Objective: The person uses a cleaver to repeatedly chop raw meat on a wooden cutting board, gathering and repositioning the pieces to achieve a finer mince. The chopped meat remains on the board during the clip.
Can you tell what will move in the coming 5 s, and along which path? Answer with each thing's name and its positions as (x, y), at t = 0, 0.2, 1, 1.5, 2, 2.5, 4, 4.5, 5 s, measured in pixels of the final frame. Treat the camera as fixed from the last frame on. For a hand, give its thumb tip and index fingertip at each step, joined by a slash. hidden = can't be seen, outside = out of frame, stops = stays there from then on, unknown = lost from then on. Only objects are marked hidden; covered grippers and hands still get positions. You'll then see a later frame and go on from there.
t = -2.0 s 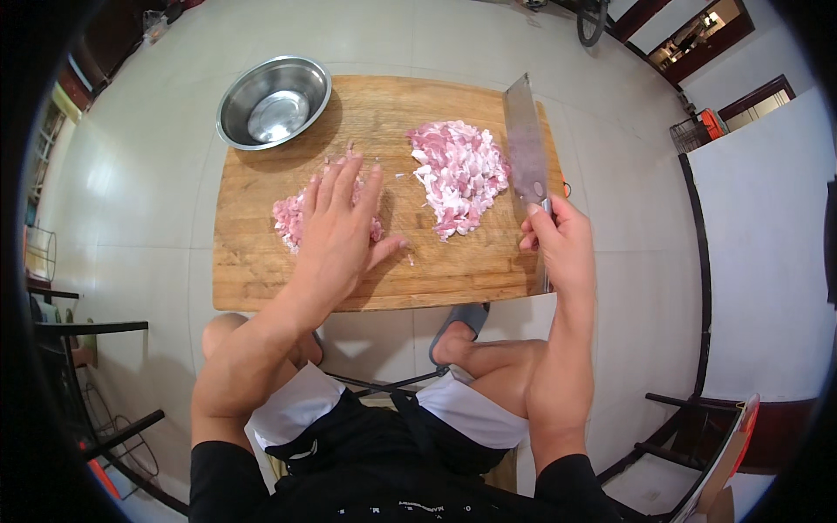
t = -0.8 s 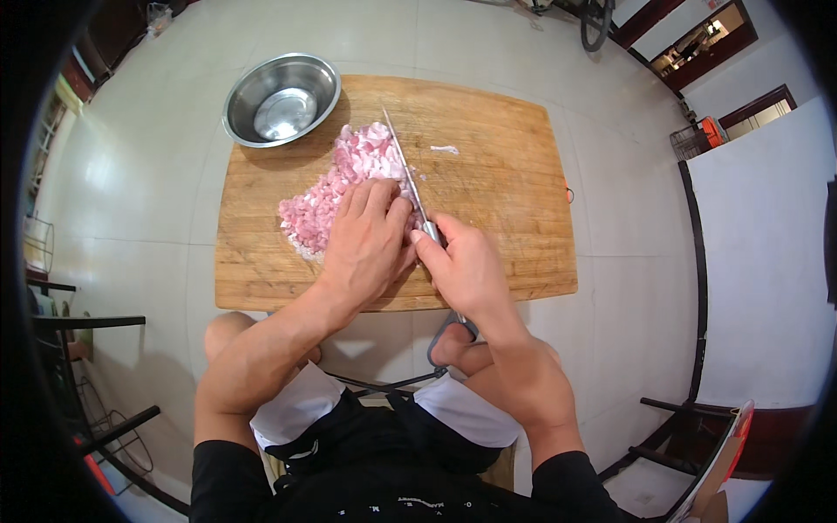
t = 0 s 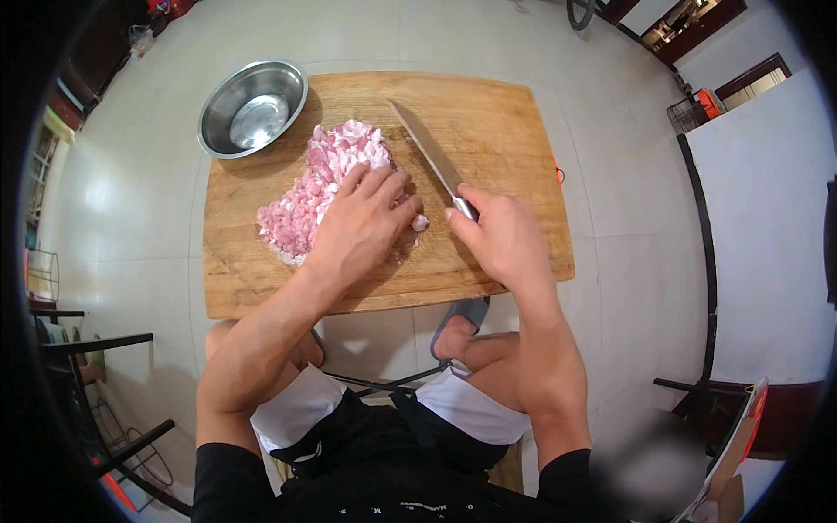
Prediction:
steel cleaver: (438, 165) (428, 191) (467, 184) (483, 186) (470, 204) (473, 204) (467, 222) (451, 171) (466, 182)
left hand: (401, 220)/(416, 198) (404, 202)/(406, 186) (415, 190)/(410, 180) (414, 213)/(421, 205) (424, 219)/(433, 202) (428, 213)/(421, 207) (428, 224)/(424, 222) (421, 229)/(425, 221) (430, 232)/(426, 222)
right hand: (450, 210)/(464, 210) (448, 233)/(451, 231) (476, 231)/(469, 233) (494, 241)/(500, 247) (493, 259)/(506, 266) (494, 260)/(508, 268) (488, 273)/(506, 284) (462, 210)/(473, 223) (484, 232)/(495, 244)

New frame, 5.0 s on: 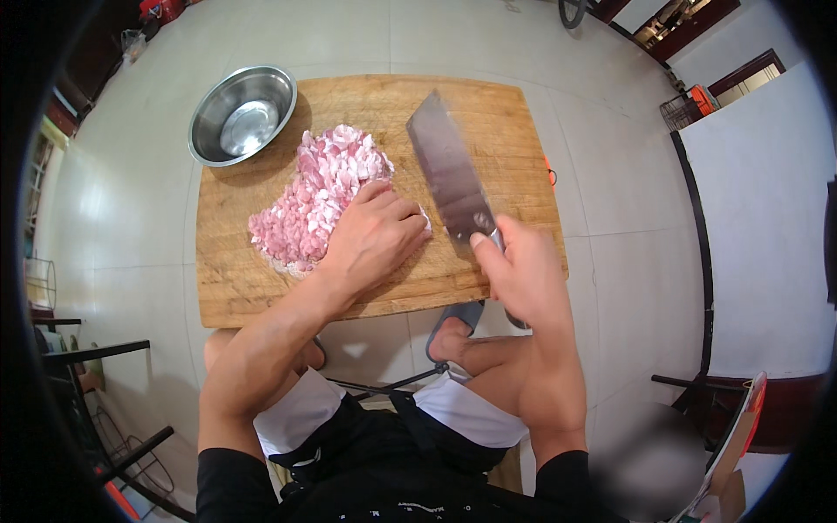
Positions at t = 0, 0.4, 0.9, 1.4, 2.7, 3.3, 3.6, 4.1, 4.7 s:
steel cleaver: (456, 186) (446, 219) (434, 198) (448, 167) (425, 187) (468, 164) (454, 194) (442, 204) (467, 170)
left hand: (421, 236)/(417, 227) (415, 233)/(415, 227) (410, 235)/(409, 230) (411, 239)/(418, 228) (411, 237)/(411, 234) (421, 247)/(431, 232) (416, 234)/(420, 225) (418, 233)/(418, 227) (412, 204)/(407, 197)
right hand: (475, 235)/(486, 247) (474, 272)/(491, 281) (455, 250)/(474, 264) (459, 196)/(462, 216) (441, 241)/(458, 250) (479, 189)/(480, 205) (472, 235)/(483, 255) (456, 258)/(473, 270) (482, 196)/(482, 212)

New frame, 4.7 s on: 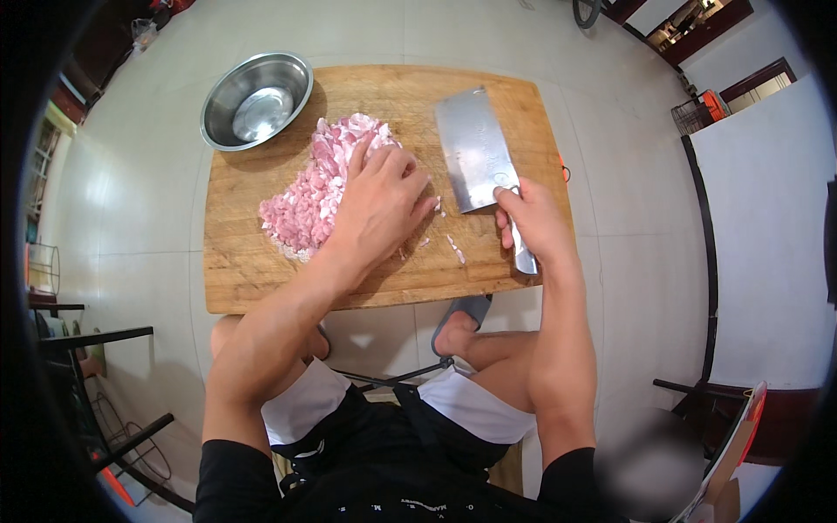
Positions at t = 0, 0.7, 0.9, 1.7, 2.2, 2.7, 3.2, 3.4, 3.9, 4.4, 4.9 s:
steel cleaver: (481, 163) (461, 202) (464, 204) (454, 221) (440, 183) (475, 158) (478, 178) (469, 202) (451, 223) (432, 193) (464, 170)
left hand: (426, 196)/(421, 188) (401, 220)/(405, 203) (409, 208)/(411, 194) (411, 215)/(408, 209) (412, 216)/(413, 212) (429, 255)/(420, 225) (438, 224)/(422, 202) (423, 235)/(419, 211) (409, 231)/(410, 225) (408, 228)/(408, 226) (422, 239)/(419, 228)
right hand: (495, 190)/(495, 206) (481, 248)/(492, 261) (484, 258)/(500, 270) (476, 273)/(491, 285) (452, 230)/(467, 241) (488, 186)/(488, 202) (495, 227)/(506, 239) (491, 252)/(506, 259) (474, 279)/(494, 288) (448, 249)/(466, 261) (481, 201)/(481, 216)

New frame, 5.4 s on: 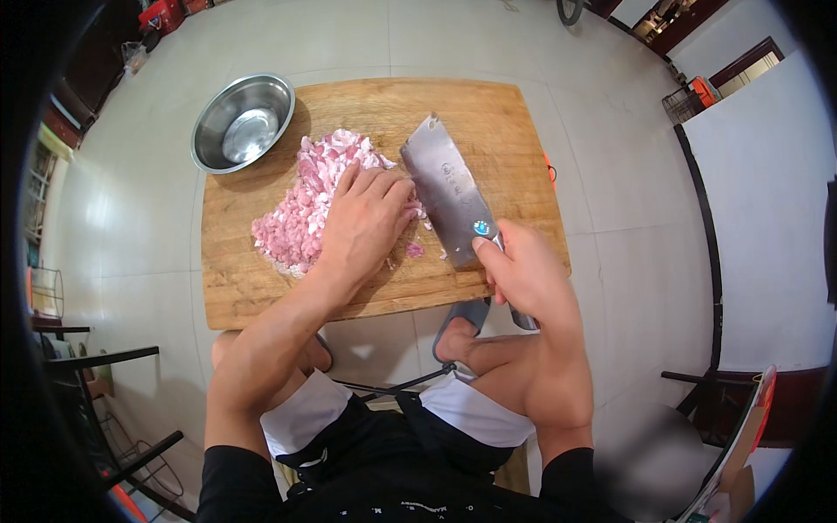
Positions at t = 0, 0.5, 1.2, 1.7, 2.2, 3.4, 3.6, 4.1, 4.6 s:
steel cleaver: (455, 204) (457, 216) (422, 191) (436, 206) (424, 192) (450, 199) (456, 199) (445, 220) (443, 221)
left hand: (409, 212)/(407, 190) (410, 215)/(406, 206) (406, 225)/(405, 224) (403, 210)/(403, 199) (404, 216)/(401, 209) (413, 228)/(411, 213) (407, 226)/(409, 208) (413, 224)/(410, 216) (409, 227)/(409, 219)
right hand: (479, 240)/(490, 258) (482, 262)/(500, 272) (443, 243)/(461, 254) (456, 251)/(472, 264) (443, 234)/(457, 245) (479, 248)/(497, 259) (482, 254)/(501, 265) (470, 268)/(487, 282) (467, 269)/(485, 284)

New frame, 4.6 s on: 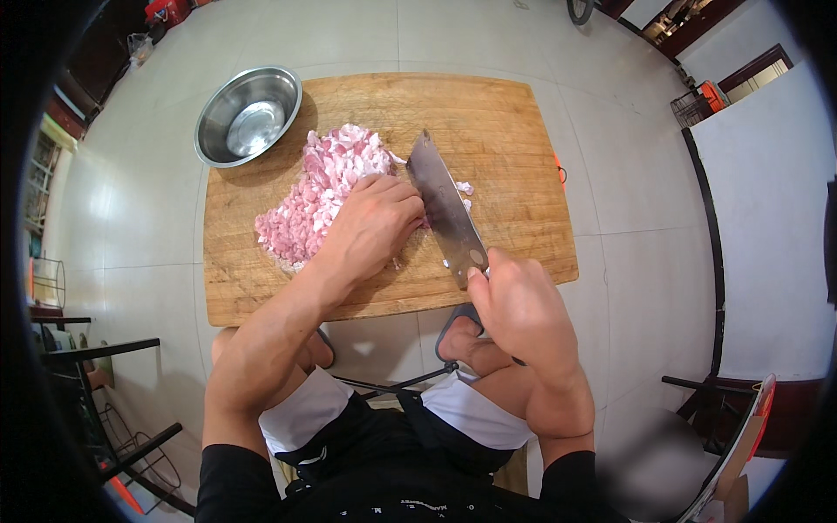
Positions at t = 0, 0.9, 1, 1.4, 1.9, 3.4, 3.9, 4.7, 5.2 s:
steel cleaver: (451, 221) (465, 175) (463, 180) (446, 215) (435, 205) (469, 226) (485, 225) (484, 238) (491, 192)
left hand: (416, 226)/(415, 218) (424, 221)/(416, 216) (423, 221)/(415, 217) (423, 223)/(413, 219) (417, 227)/(413, 224) (387, 182)/(384, 165) (391, 232)/(390, 199) (385, 199)/(385, 169) (383, 232)/(393, 192)
right hand: (474, 271)/(491, 286) (480, 217)/(490, 236) (479, 223)/(490, 239) (472, 269)/(492, 279) (459, 265)/(473, 275) (506, 270)/(520, 279) (527, 257)/(534, 268) (528, 270)/(536, 279) (521, 233)/(529, 242)

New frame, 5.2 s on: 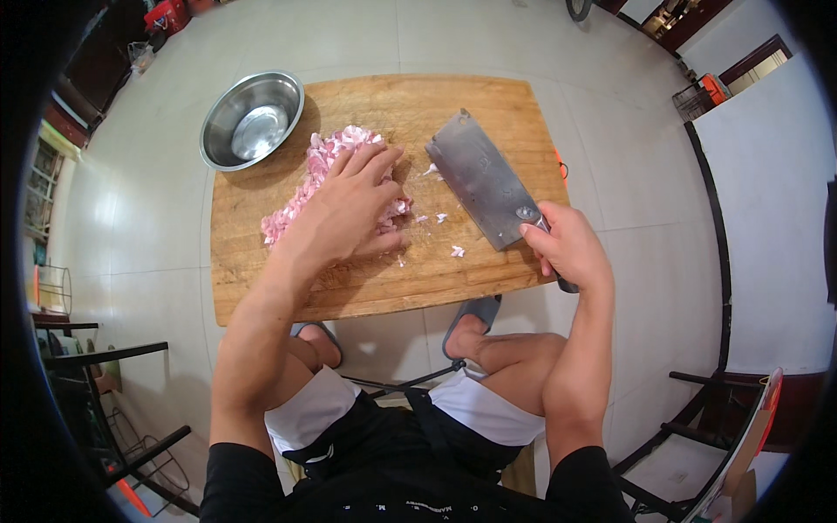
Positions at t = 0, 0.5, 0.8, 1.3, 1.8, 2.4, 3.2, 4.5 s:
steel cleaver: (492, 188) (476, 225) (474, 187) (466, 191) (448, 223) (428, 189) (438, 213) (439, 220)
left hand: (387, 231)/(396, 191) (397, 214)/(388, 191) (399, 211)/(389, 188) (394, 216)/(399, 199) (398, 209)/(399, 205) (396, 213)/(402, 211) (397, 215)/(406, 205) (404, 228)/(406, 220)
right hand: (523, 228)/(531, 237) (514, 257)/(524, 266) (506, 225)/(515, 234) (493, 243)/(503, 252) (476, 271)/(494, 283) (451, 238)/(470, 254) (461, 270)/(475, 283) (460, 273)/(482, 285)

